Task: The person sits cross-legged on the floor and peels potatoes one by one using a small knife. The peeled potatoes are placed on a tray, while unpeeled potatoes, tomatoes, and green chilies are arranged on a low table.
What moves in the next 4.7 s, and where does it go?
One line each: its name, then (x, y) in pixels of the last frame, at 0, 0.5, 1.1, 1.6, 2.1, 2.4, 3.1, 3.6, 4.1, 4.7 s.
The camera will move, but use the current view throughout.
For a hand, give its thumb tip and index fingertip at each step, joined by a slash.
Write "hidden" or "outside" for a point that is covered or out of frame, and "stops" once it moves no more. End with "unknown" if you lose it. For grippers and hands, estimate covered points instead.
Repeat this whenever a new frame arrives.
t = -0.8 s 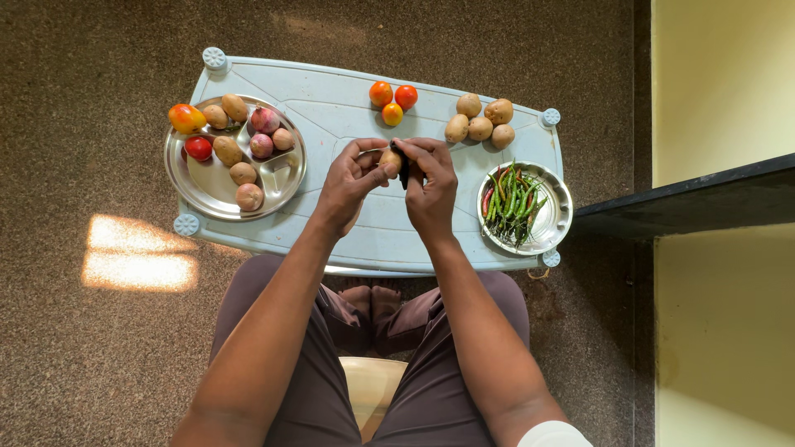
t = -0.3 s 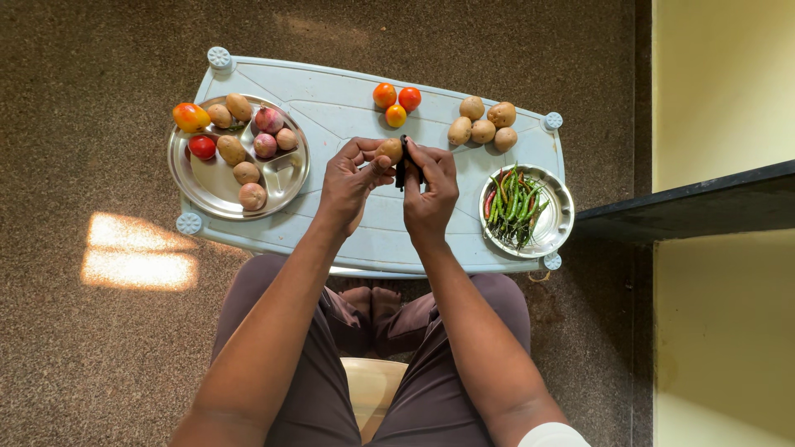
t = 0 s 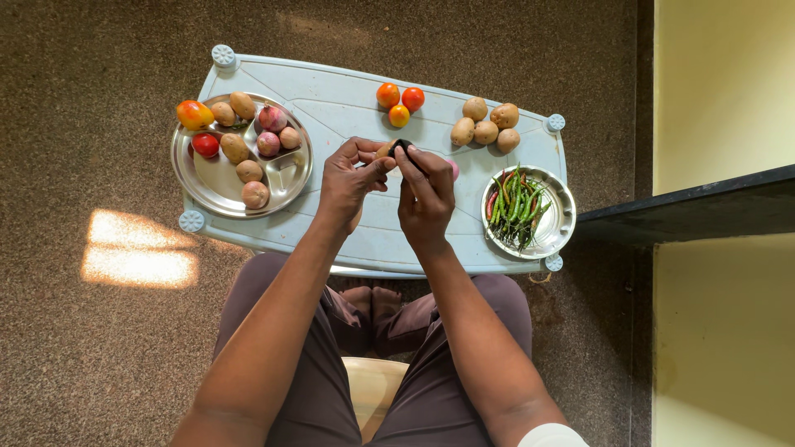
light brown oval potato: (385, 153) (386, 158) (390, 152) (387, 159) (401, 161) (396, 156) (381, 157) (398, 163) (396, 155) (401, 161)
small black cloth: (401, 147) (406, 171) (406, 146) (401, 151) (418, 178) (408, 176) (397, 148) (420, 174) (408, 175) (408, 151)
left hand: (392, 161)/(387, 149) (397, 172)/(385, 147) (388, 151)/(386, 155) (398, 172)/(386, 149) (402, 175)/(395, 152) (401, 171)/(387, 152) (390, 165)/(377, 161) (397, 177)/(395, 155) (400, 170)/(388, 144) (398, 183)/(394, 132)
right hand: (407, 168)/(399, 149) (417, 168)/(403, 146) (412, 168)/(404, 146) (414, 169)/(400, 144) (424, 160)/(413, 144) (416, 159)/(413, 138) (405, 173)/(393, 148) (426, 162)/(409, 150) (415, 163)/(408, 140) (417, 165)/(405, 139)

